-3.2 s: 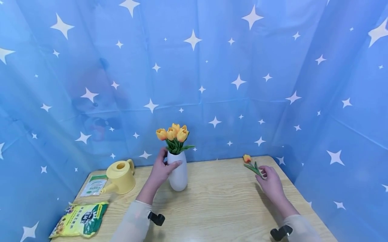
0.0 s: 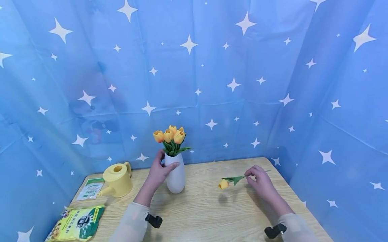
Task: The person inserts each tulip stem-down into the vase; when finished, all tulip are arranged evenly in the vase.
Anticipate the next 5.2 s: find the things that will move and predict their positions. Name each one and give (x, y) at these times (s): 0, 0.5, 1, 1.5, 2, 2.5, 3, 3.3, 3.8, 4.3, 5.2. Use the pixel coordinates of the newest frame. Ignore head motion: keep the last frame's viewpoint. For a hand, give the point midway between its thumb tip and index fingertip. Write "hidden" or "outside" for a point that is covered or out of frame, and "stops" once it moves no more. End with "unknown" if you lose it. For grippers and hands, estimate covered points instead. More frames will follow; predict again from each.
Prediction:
yellow tulip with green stem: (236, 179) (244, 185) (243, 181) (239, 166) (238, 159) (235, 145) (231, 128) (218, 126) (204, 128) (190, 135) (186, 140)
right hand: (251, 177) (244, 175) (237, 176) (232, 173) (232, 166) (225, 153) (217, 135) (207, 133) (195, 137) (184, 146) (181, 150)

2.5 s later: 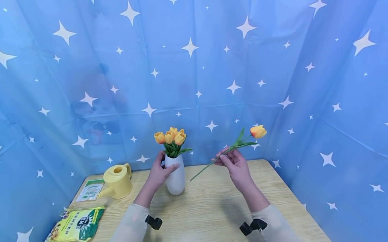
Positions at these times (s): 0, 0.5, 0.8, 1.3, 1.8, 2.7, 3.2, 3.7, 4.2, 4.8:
yellow tulip with green stem: (235, 147) (231, 130) (218, 128) (204, 130) (190, 137) (187, 142) (184, 145) (178, 148) (176, 150) (173, 152)
right hand: (225, 155) (217, 137) (207, 135) (195, 139) (185, 147) (181, 152) (181, 152) (177, 153) (178, 152) (176, 155)

